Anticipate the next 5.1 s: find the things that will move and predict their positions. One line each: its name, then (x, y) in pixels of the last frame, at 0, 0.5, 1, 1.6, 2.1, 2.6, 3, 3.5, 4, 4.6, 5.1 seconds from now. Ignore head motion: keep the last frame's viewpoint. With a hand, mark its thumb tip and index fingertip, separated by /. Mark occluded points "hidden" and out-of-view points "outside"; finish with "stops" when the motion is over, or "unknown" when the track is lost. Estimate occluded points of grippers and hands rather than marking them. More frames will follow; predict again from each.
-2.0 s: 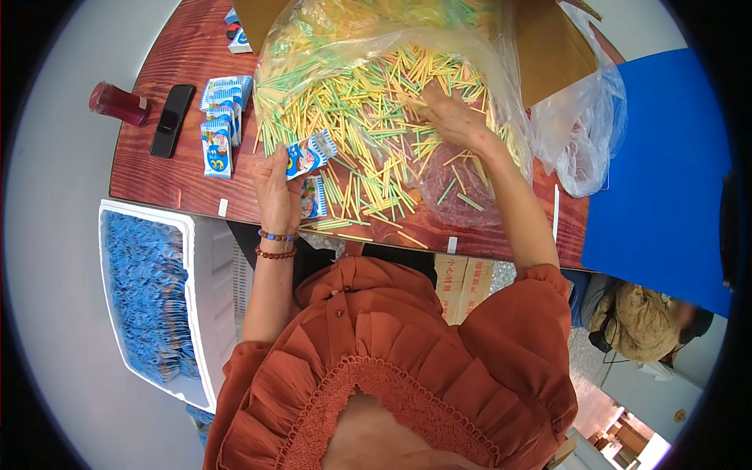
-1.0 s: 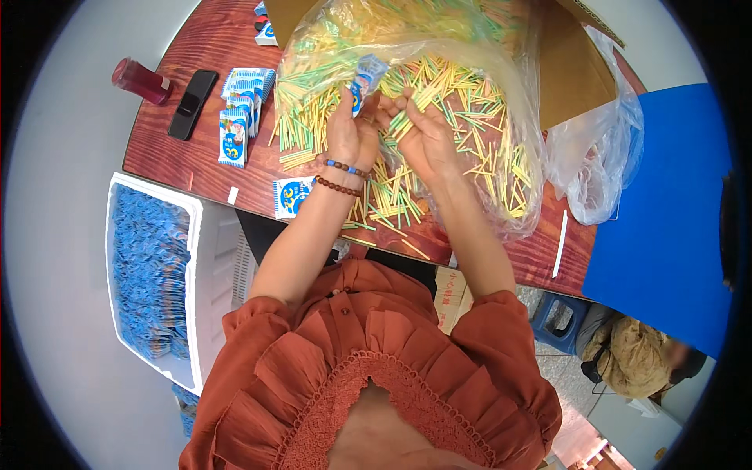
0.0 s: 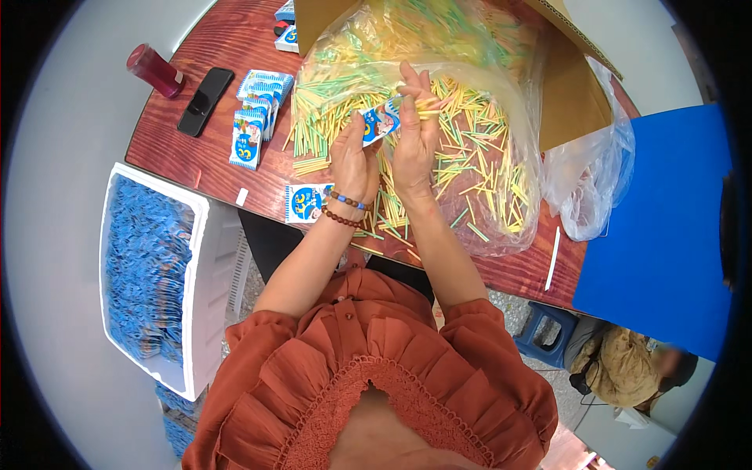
blue and white candy packet: (380, 122) (371, 113) (243, 147) stops
blue and white candy packet: (310, 203) (310, 203) (310, 203) (311, 203) (311, 185) (328, 166) (335, 164) (353, 159) (365, 172) (338, 164) (343, 164)
left hand: (353, 113)/(372, 107) (347, 113)/(360, 104) (231, 167)/(228, 159) (290, 188)/(277, 176) (299, 181)/(288, 179) (311, 156)/(314, 155) (309, 149)/(316, 153) (322, 144)/(331, 164) (330, 154)/(337, 173) (310, 153)/(318, 174) (313, 153)/(316, 176)
right hand: (416, 99)/(412, 73) (426, 103)/(412, 96) (257, 129)/(266, 132) (399, 146)/(405, 135) (333, 170)/(342, 168) (346, 161)/(343, 158) (356, 157)/(350, 161) (378, 171)/(367, 158) (377, 176)/(372, 169) (446, 94)/(458, 100) (436, 108)/(450, 107)

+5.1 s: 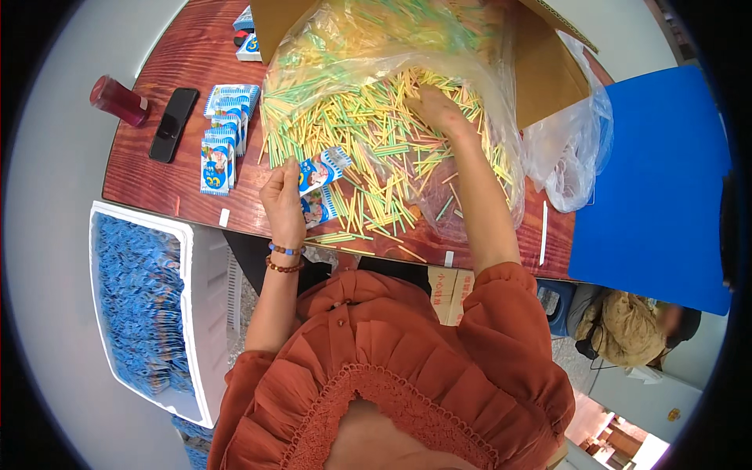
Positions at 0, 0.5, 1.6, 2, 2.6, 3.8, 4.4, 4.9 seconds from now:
blue and white candy packet: (322, 170) (320, 170) (321, 171) (324, 167) (326, 168) (358, 141) (361, 141) (375, 137)
bunch of colored candy straws: hidden (414, 99) (424, 94) (423, 112) (407, 117) (416, 117) (406, 123) (428, 114)
left hand: (290, 163)/(297, 185) (292, 163)/(301, 181) (293, 164)/(304, 177) (297, 163)/(310, 167) (297, 165)/(309, 164) (324, 133)/(339, 141) (329, 132)/(342, 144) (340, 130)/(352, 148)
right hand: (408, 99)/(422, 95) (411, 107)/(420, 94) (418, 108)/(412, 100) (419, 101)/(412, 102) (396, 113)/(397, 115) (441, 96)/(404, 97) (395, 113)/(372, 110) (453, 93)/(420, 88)

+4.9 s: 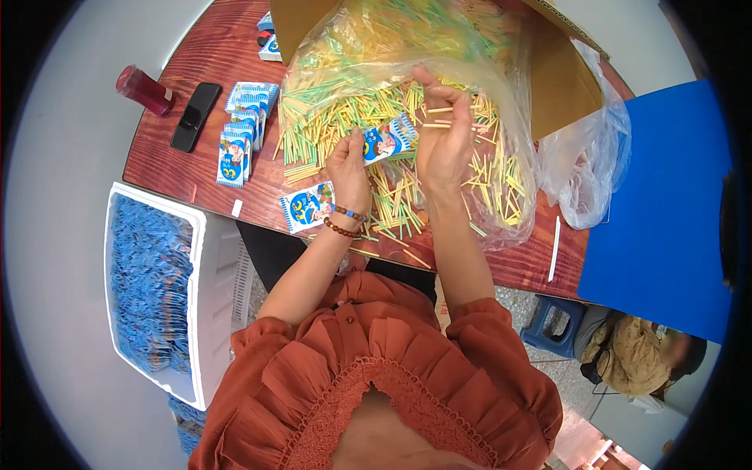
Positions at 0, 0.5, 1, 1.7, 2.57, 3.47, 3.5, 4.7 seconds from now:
blue and white candy packet: (387, 139) (375, 134) (359, 124) (285, 142) (230, 163) stops
blue and white candy packet: (309, 207) (309, 207) (309, 207) (309, 207) (309, 201) (328, 168) (329, 168) (349, 165)
left hand: (354, 130)/(365, 148) (348, 126)/(362, 126) (340, 126)/(354, 116) (272, 148)/(276, 140) (235, 182)/(223, 174) (317, 161)/(317, 160) (316, 160)/(317, 160) (321, 156)/(336, 162)
right hand: (462, 98)/(430, 91) (401, 106)/(396, 79) (380, 97)/(376, 74) (303, 130)/(300, 128) (338, 188)/(342, 177) (347, 168)/(345, 166) (348, 168)/(345, 166) (366, 176)/(355, 163)

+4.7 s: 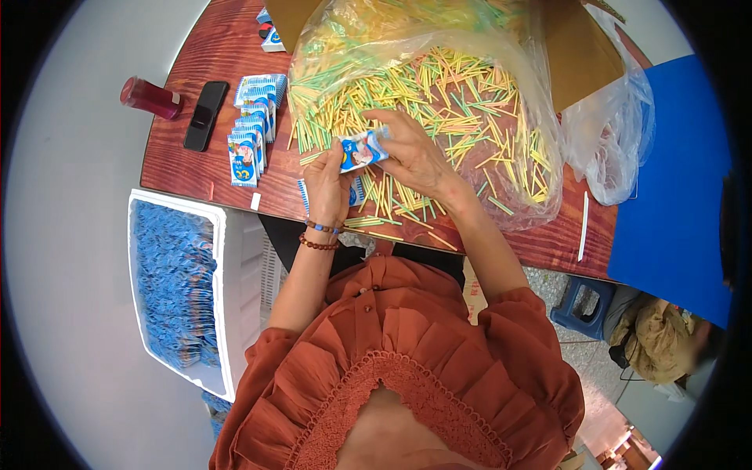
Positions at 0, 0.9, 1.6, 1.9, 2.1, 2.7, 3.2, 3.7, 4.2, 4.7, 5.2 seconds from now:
blue and white candy packet: (362, 150) (336, 153) (335, 152) (336, 154) (331, 153) (335, 154) (329, 154) (333, 153) (352, 150) (388, 126) (384, 128)
bunch of colored candy straws: hidden hidden hidden hidden hidden hidden (432, 113) (464, 100) (437, 120) (464, 96) (444, 100)
left hand: (335, 143)/(351, 147) (314, 150)/(332, 155) (315, 150)/(331, 151) (316, 150)/(333, 154) (314, 151)/(331, 154) (317, 151)/(334, 156) (314, 151)/(330, 154) (318, 150)/(334, 152) (332, 145)/(349, 151) (358, 122)/(376, 130) (356, 122)/(375, 127)
right hand: (383, 159)/(370, 147) (465, 123)/(464, 115) (420, 133)/(432, 104) (416, 125)/(429, 106) (434, 114)/(447, 105) (425, 119)/(436, 102) (426, 119)/(439, 112) (458, 91)/(450, 86) (431, 125)/(431, 109) (468, 85)/(465, 82) (442, 89)/(433, 87)

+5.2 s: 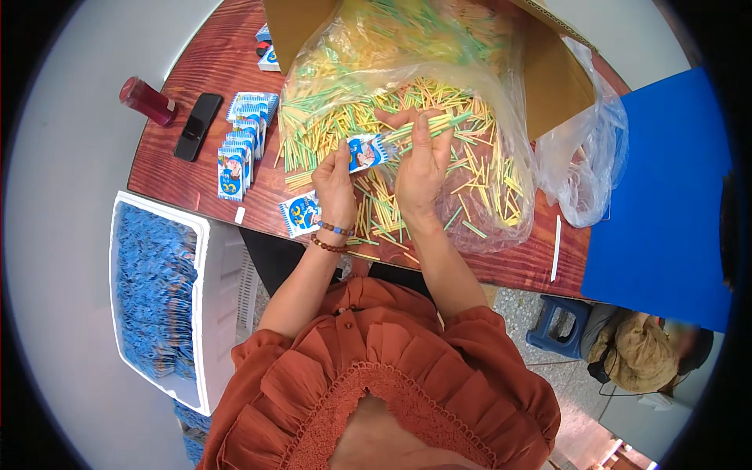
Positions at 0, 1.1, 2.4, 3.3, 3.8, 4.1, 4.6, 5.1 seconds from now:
blue and white candy packet: (367, 152) (366, 148) (387, 136) (369, 136) (366, 139) (352, 138) (321, 125) (272, 156)
bunch of colored candy straws: (423, 128) (404, 121) hidden hidden hidden hidden hidden hidden
green candy straw: hidden hidden hidden (396, 150) (403, 122) hidden hidden hidden
left hand: (340, 146)/(358, 151) (339, 142)/(355, 156) (362, 132)/(380, 137) (345, 132)/(362, 134) (343, 135)/(359, 136) (333, 138)/(351, 132) (307, 142)/(321, 128) (276, 167)/(276, 155)
right hand: (422, 117)/(414, 115) (400, 110)/(390, 107) (417, 113)/(399, 99) (398, 174)/(396, 168) (399, 129)/(400, 122) (378, 141)/(381, 132) (350, 126)/(350, 130) (289, 152)/(285, 151)

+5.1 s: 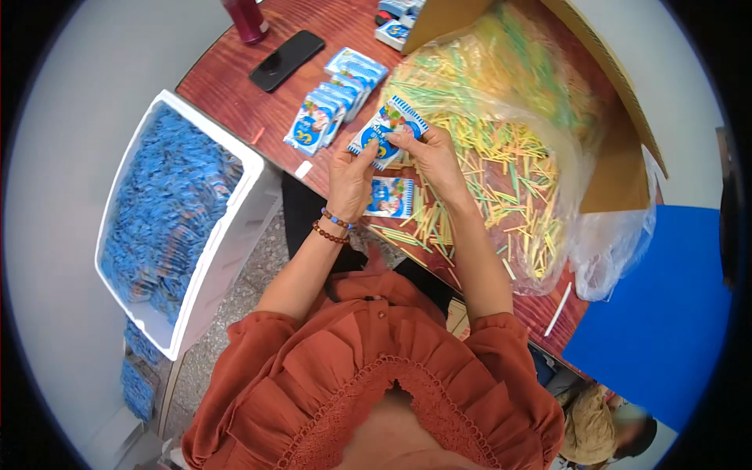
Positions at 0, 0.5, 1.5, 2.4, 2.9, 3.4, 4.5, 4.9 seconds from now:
blue and white candy packet: (388, 132) (315, 125) (315, 133) stops
blue and white candy packet: (387, 197) (387, 197) (392, 183) (437, 177) (446, 186) (431, 178) (446, 160) (502, 166)
bunch of colored candy straws: hidden hidden hidden hidden hidden hidden (502, 165) (466, 199)
left hand: (371, 140)/(374, 128) (311, 154)/(305, 143) (369, 166)/(369, 158) (402, 157)/(408, 162) (415, 160)/(424, 173) (400, 158)/(406, 177) (416, 146)/(427, 155) (473, 141)/(478, 153)
right hand: (395, 133)/(388, 130) (337, 128)/(342, 132) (402, 170)/(403, 168) (457, 182)/(450, 179) (453, 199)/(444, 189) (506, 146)/(514, 156) (497, 162)/(493, 167) (458, 179)/(454, 189)

